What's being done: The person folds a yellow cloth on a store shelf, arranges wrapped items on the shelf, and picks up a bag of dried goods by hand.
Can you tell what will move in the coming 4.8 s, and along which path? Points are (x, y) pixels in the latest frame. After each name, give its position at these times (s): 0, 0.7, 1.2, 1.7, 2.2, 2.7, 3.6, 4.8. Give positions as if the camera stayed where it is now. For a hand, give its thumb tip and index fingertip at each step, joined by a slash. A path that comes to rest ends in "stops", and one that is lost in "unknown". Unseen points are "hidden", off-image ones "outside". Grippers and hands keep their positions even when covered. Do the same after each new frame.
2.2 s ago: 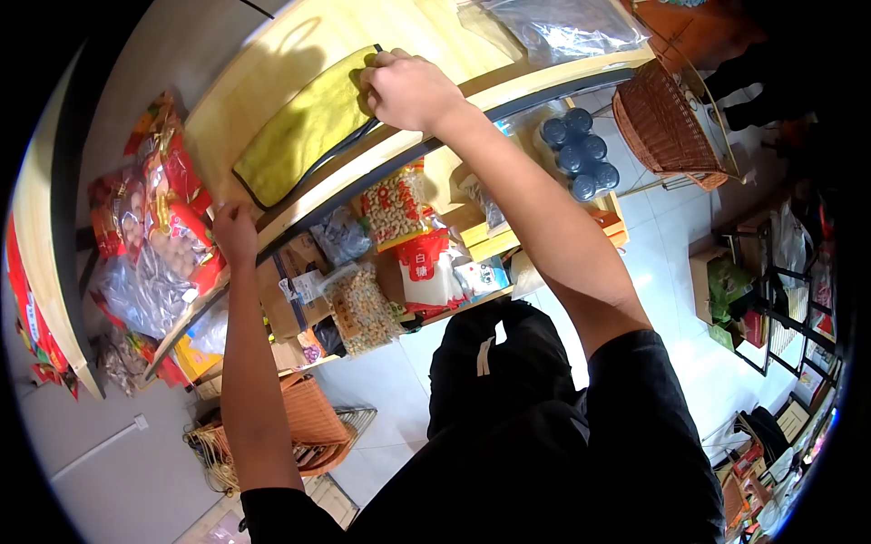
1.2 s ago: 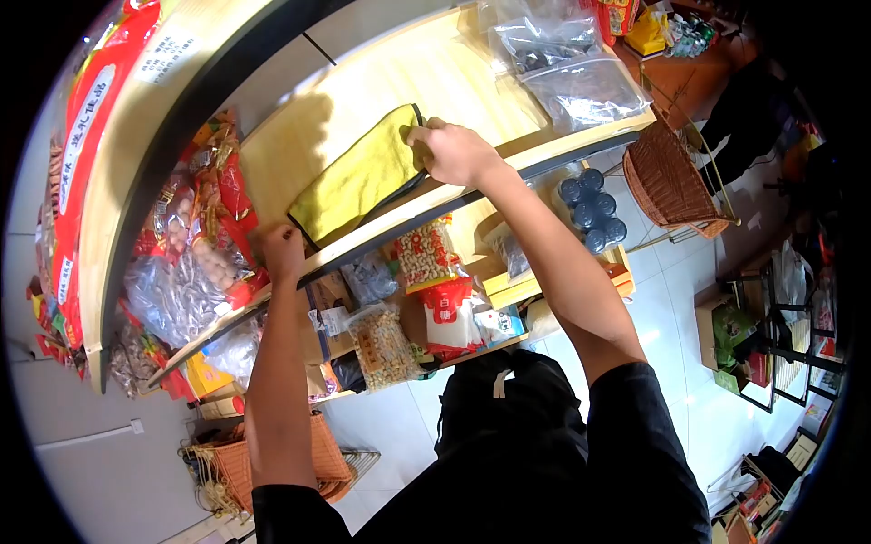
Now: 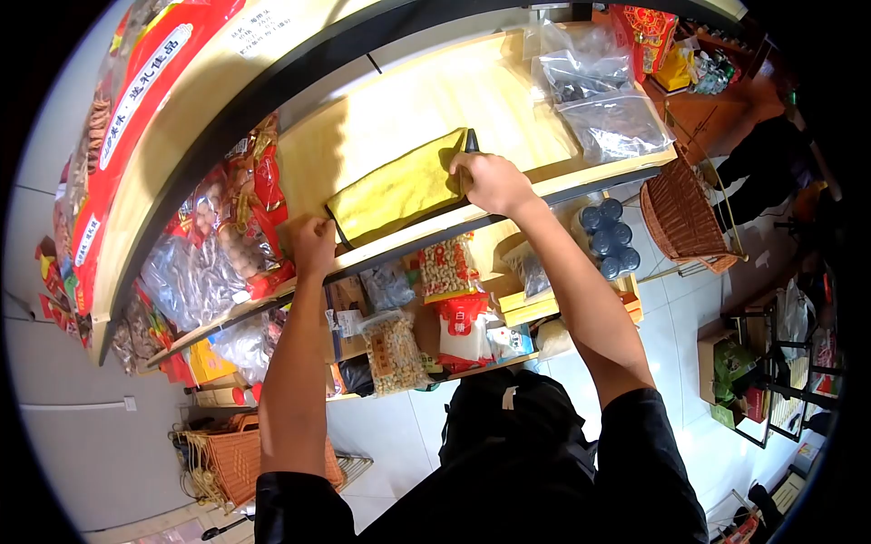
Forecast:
yellow cloth with black trim: (400, 188) (397, 191) (406, 184) (421, 168) (330, 206) (403, 151) (329, 194) (411, 184)
left hand: (331, 220)/(331, 228) (332, 225)/(328, 232) (329, 223)/(326, 225) (329, 223)/(328, 226) (310, 231)/(293, 222) (318, 232)/(309, 225) (342, 236)/(326, 208) (338, 230)/(339, 220)
right hand: (467, 180)/(459, 170) (471, 175)/(467, 173) (477, 166)/(474, 154) (481, 152)/(492, 118) (363, 212)/(358, 182) (424, 169)/(439, 134) (390, 196)/(386, 170) (468, 177)/(474, 173)

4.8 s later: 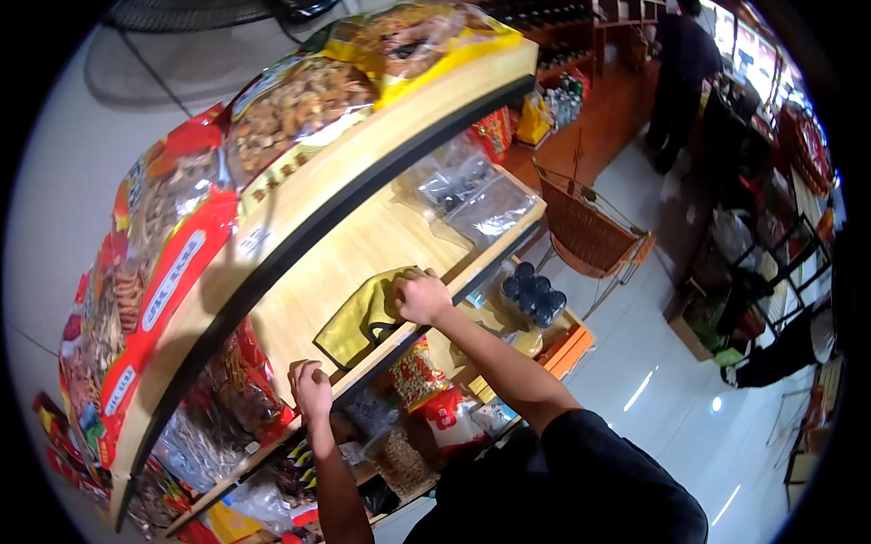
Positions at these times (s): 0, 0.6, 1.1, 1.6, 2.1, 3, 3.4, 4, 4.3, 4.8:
yellow cloth with black trim: (362, 318) (370, 313) (368, 315) (371, 319) (419, 309) (419, 309) (419, 309) (341, 331) (306, 366) (306, 366)
left hand: (319, 371)/(317, 364) (472, 383)/(464, 340) (729, 433)/(707, 453) (709, 452)/(671, 497) (470, 419)/(470, 412) (482, 469)/(482, 467) (452, 427)/(450, 416) (348, 356)/(341, 347) (391, 401)/(371, 395) (486, 416)/(481, 413)
right hand: (400, 299)/(404, 295) (402, 301)/(405, 296) (399, 300)/(402, 294) (413, 291)/(402, 295) (690, 230)/(708, 224) (709, 370)/(710, 396) (708, 352)/(704, 373) (513, 332)/(508, 328) (508, 371)/(507, 367) (509, 379)/(509, 364)

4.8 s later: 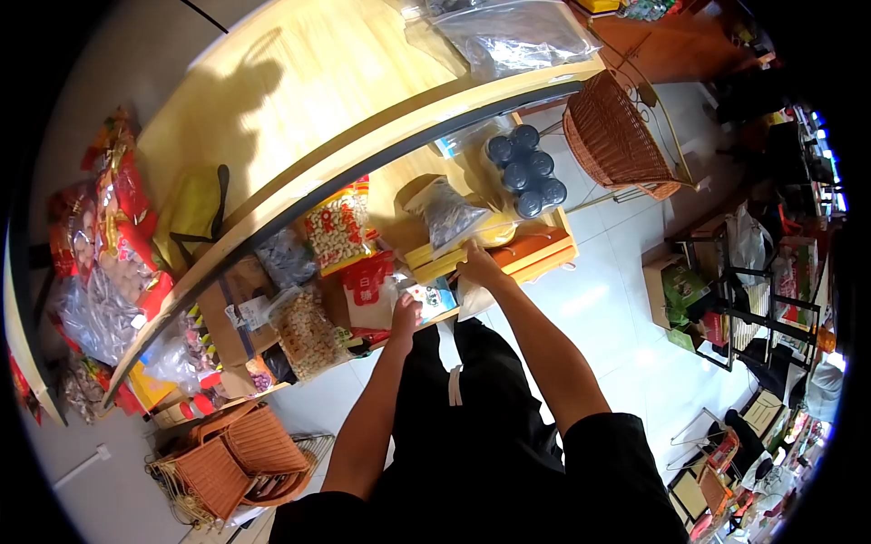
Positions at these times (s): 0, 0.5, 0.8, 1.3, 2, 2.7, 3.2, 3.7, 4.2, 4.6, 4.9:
wrapped long yellow box: (441, 267) (436, 268) (436, 270) (433, 288) (443, 298) (409, 93) (421, 86) (451, 84) (440, 81) (413, 79) (356, 95)
left hand: (417, 299)/(413, 291) (428, 282)/(423, 269) (429, 290)/(421, 274) (416, 314)/(398, 285) (376, 273)/(343, 244) (366, 138)/(339, 108) (363, 132)/(346, 107) (381, 129)/(345, 101) (361, 110)/(345, 118) (367, 115)/(336, 111) (370, 130)/(335, 118)
right hand: (458, 264)/(464, 243) (454, 270)/(458, 251) (450, 275)/(452, 255) (456, 290)/(453, 257) (471, 226)/(459, 175) (458, 104)/(448, 53) (451, 104)/(455, 49) (466, 125)/(465, 59) (459, 123)/(468, 52) (453, 133)/(463, 70) (460, 146)/(450, 97)

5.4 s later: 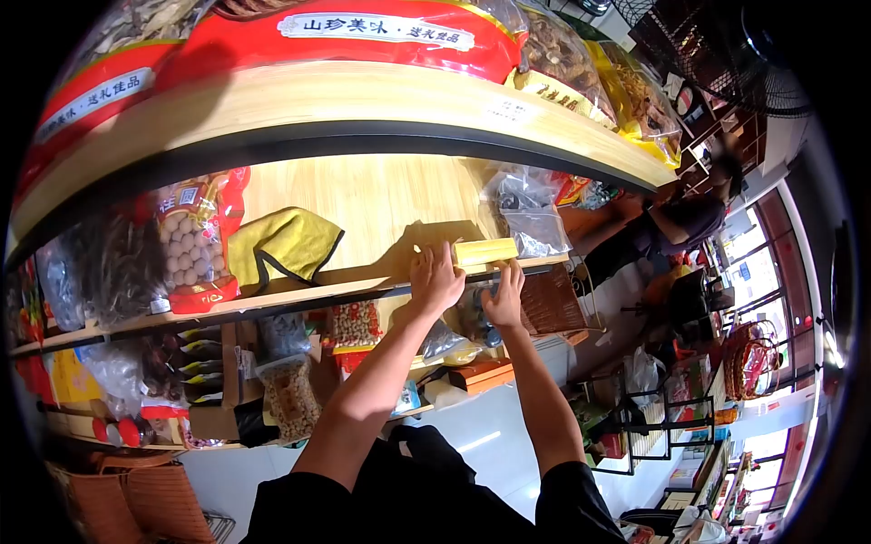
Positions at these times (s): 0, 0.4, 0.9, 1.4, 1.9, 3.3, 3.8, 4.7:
left hand: (456, 267)/(444, 247) (455, 265)/(442, 240) (450, 267)/(436, 238) (441, 262)/(432, 238) (460, 266)/(437, 252) (442, 291)/(444, 275) (413, 399)/(397, 385) (403, 380)/(381, 358)
right hand: (489, 289)/(499, 261) (491, 291)/(499, 263) (500, 296)/(509, 264) (499, 301)/(505, 264) (493, 292)/(499, 262) (485, 313)/(490, 294) (442, 377)/(440, 366) (430, 370)/(435, 359)

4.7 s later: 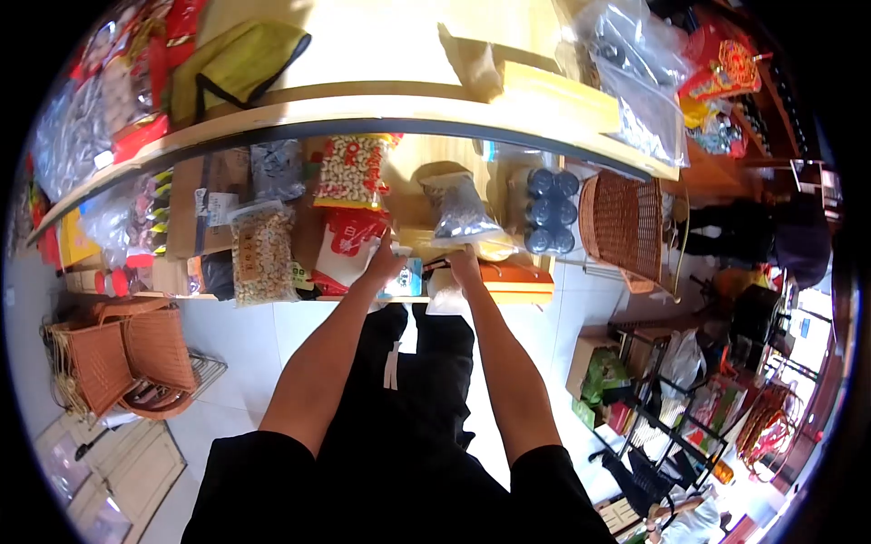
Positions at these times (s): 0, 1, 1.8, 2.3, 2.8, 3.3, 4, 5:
wrapped long yellow box: (425, 241) (429, 251) (470, 251) (642, 79) (595, 51) (563, 66) (524, 62) (532, 58)
left hand: (404, 257)/(387, 223) (402, 277)/(392, 248) (420, 297)/(402, 256) (561, 112)/(549, 19) (557, 48)/(550, 8) (536, 63)/(525, 22) (512, 69)/(478, 33) (530, 81)/(479, 40)
right hand: (445, 254)/(459, 242) (449, 268)/(468, 243) (501, 276)/(549, 232) (689, 131)/(752, 98) (618, 73)/(648, 48) (597, 93)/(608, 63) (546, 37)/(549, 51) (551, 34)/(552, 54)

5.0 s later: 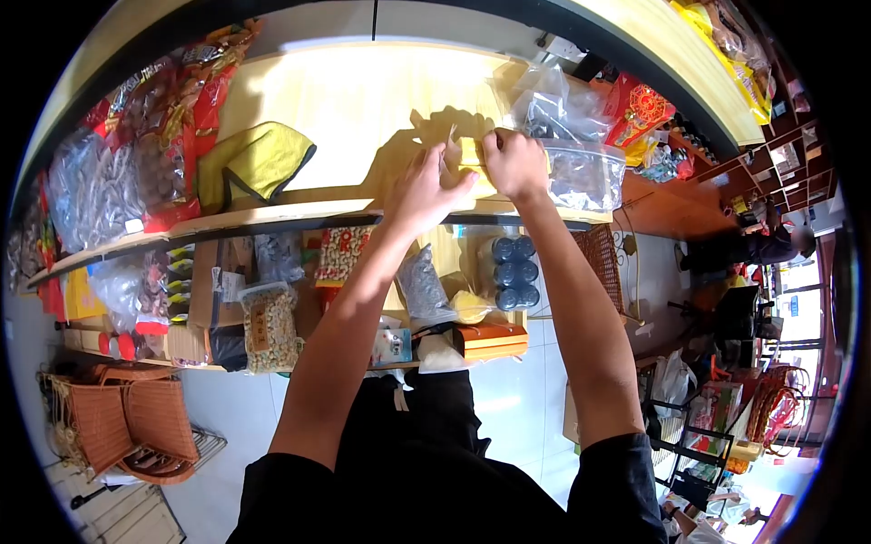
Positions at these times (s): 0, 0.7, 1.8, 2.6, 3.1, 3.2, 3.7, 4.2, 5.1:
wrapped long yellow box: (479, 154) (492, 143) (517, 140) (515, 138) (513, 137) (512, 138) (511, 137) (510, 138) (523, 154)
left hand: (477, 177)/(439, 146) (325, 348)/(324, 339) (325, 371)/(322, 367) (330, 385)/(330, 378) (334, 384)/(334, 377) (336, 385)/(336, 378) (340, 382)/(340, 376) (338, 367)/(339, 362) (401, 325)/(395, 317)
right hand: (490, 134)/(493, 147) (493, 134)/(498, 143) (495, 131)/(502, 139) (499, 133)/(504, 137) (497, 134)/(504, 138) (497, 135)/(503, 138) (494, 134)/(501, 136) (493, 134)/(496, 137) (443, 321)/(452, 296)

